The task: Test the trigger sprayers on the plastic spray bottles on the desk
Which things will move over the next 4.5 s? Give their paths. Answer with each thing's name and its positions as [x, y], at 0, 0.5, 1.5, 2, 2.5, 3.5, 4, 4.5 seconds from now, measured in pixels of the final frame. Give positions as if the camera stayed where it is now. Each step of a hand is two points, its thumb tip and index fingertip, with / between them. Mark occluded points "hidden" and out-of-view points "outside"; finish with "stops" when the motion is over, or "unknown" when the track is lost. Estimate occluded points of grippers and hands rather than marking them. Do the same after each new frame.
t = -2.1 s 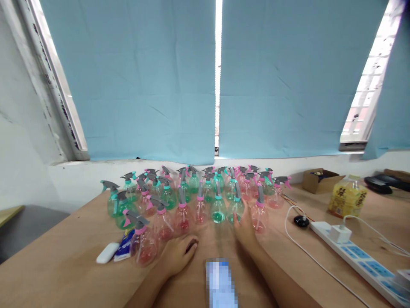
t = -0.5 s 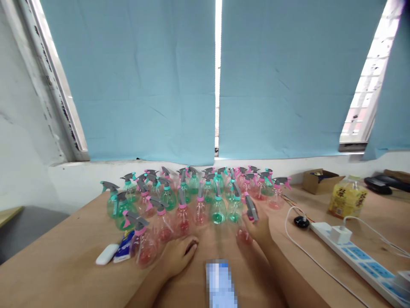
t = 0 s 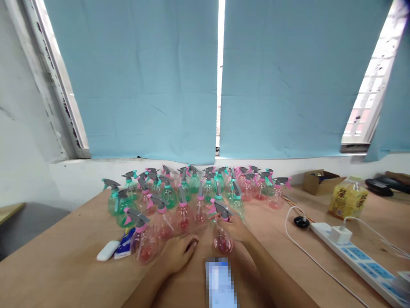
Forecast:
pink spray bottle: [222, 234] [215, 233] [215, 234] [214, 234] [215, 234] [253, 226] [258, 218] [258, 210]
left hand: [196, 243]/[200, 244] [196, 243]/[199, 243] [196, 243]/[200, 243] [196, 243]/[199, 243] [196, 244]/[199, 244] [193, 239]/[195, 240] [189, 241]/[191, 243] [148, 228]/[128, 225]
right hand: [215, 219]/[212, 209] [208, 221]/[207, 215] [209, 223]/[208, 222] [211, 224]/[210, 222] [210, 223]/[209, 220] [251, 215]/[251, 210] [254, 209]/[266, 203] [251, 213]/[266, 203]

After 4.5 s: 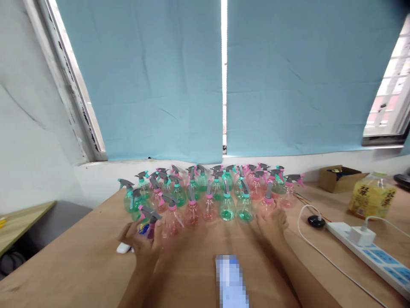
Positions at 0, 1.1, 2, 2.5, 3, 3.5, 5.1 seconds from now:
pink spray bottle: [154, 234] [175, 242] [221, 232] [226, 228] [226, 228] [225, 229] [222, 229]
left hand: [160, 223]/[142, 220] [182, 223]/[167, 207] [216, 208]/[214, 201] [211, 211]/[211, 218] [206, 222]/[206, 231] [213, 231]/[209, 240] [212, 236]/[212, 229]
right hand: [260, 210]/[276, 201] [251, 219]/[249, 208] [221, 227]/[222, 201] [218, 216]/[209, 206] [221, 215]/[214, 212] [219, 217]/[213, 216] [215, 213]/[212, 211]

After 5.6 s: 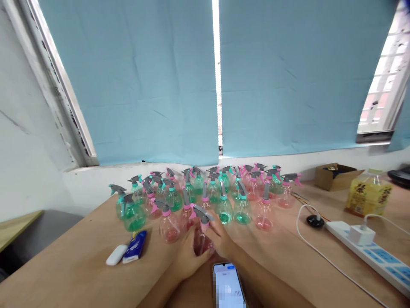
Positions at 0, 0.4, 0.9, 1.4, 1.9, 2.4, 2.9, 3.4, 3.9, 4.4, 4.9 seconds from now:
pink spray bottle: [204, 237] [180, 248] [151, 247] [145, 246] stops
pink spray bottle: [169, 223] [169, 223] [169, 223] [169, 224] [205, 232] [215, 231] [220, 232] [223, 235] stops
left hand: [210, 250]/[201, 222] [182, 265]/[175, 232] [156, 256]/[146, 233] [154, 252]/[138, 232] [146, 272]/[146, 268] [207, 238]/[200, 233] [218, 245]/[211, 239] [209, 238]/[205, 244] [206, 234]/[204, 241] stops
right hand: [205, 226]/[200, 214] [210, 214]/[200, 218] [165, 216]/[158, 211] [174, 222]/[168, 213] [207, 212]/[201, 208] [219, 210]/[223, 205] [208, 217]/[206, 208] [215, 218]/[212, 219] [215, 219]/[208, 217] stops

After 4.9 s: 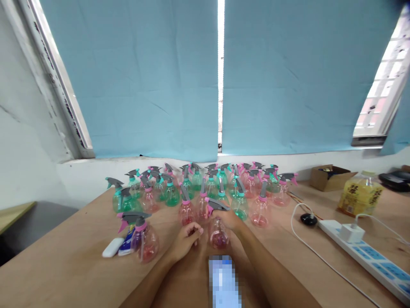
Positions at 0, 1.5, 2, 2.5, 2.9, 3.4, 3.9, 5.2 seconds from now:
pink spray bottle: [219, 230] [178, 218] [167, 225] stops
pink spray bottle: [187, 210] [187, 210] [187, 210] [188, 212] [188, 214] [205, 224] [213, 228] [215, 229]
left hand: [203, 230]/[200, 236] [205, 239]/[205, 237] unknown
right hand: [212, 215]/[205, 210] [185, 199]/[183, 197] [164, 208]/[164, 210] [174, 195]/[172, 193] [187, 202]/[185, 205] [206, 207]/[207, 206] [207, 212]/[202, 209] [210, 214]/[206, 214]

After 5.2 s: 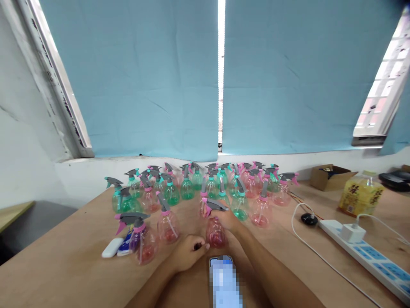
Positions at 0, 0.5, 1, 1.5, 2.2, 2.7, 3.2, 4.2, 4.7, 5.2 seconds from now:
pink spray bottle: [215, 228] [215, 229] [214, 229] [206, 223] [191, 216] [184, 212] stops
pink spray bottle: [204, 202] [204, 202] [204, 202] [204, 202] [204, 202] [204, 202] [198, 201] [211, 228] [214, 231] [215, 231]
left hand: [209, 244]/[200, 256] [209, 244]/[200, 256] [210, 244]/[201, 256] [210, 247]/[208, 254] [200, 234]/[200, 237] [198, 229]/[198, 227] [199, 231]/[197, 221] [199, 231]/[198, 231] [199, 233]/[199, 236] [199, 234]/[200, 237]
right hand: [210, 214]/[206, 214] [211, 216]/[204, 216] [209, 214]/[206, 214] [206, 212]/[203, 203] [196, 218]/[193, 206] [207, 206]/[208, 198] [198, 195]/[202, 181] [210, 215]/[202, 213] [212, 216]/[203, 214] [213, 216]/[205, 215]

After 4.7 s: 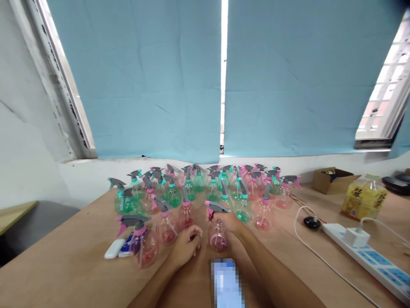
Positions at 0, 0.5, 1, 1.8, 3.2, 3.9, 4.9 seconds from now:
pink spray bottle: [218, 232] [218, 233] [218, 232] [215, 226] [207, 209] stops
green spray bottle: [225, 199] [225, 199] [225, 199] [225, 199] [224, 206] [228, 227] [219, 234]
left hand: [201, 234]/[201, 238] [201, 236]/[202, 239] [201, 236]/[202, 239] [202, 237]/[202, 240] [209, 240]/[211, 230] [208, 238]/[210, 233] [198, 238]/[199, 245]
right hand: [214, 218]/[206, 216] [215, 218]/[207, 217] [215, 219]/[209, 220] [210, 209]/[206, 203] [220, 185]/[223, 174] [224, 208]/[220, 198] [212, 221]/[209, 223]

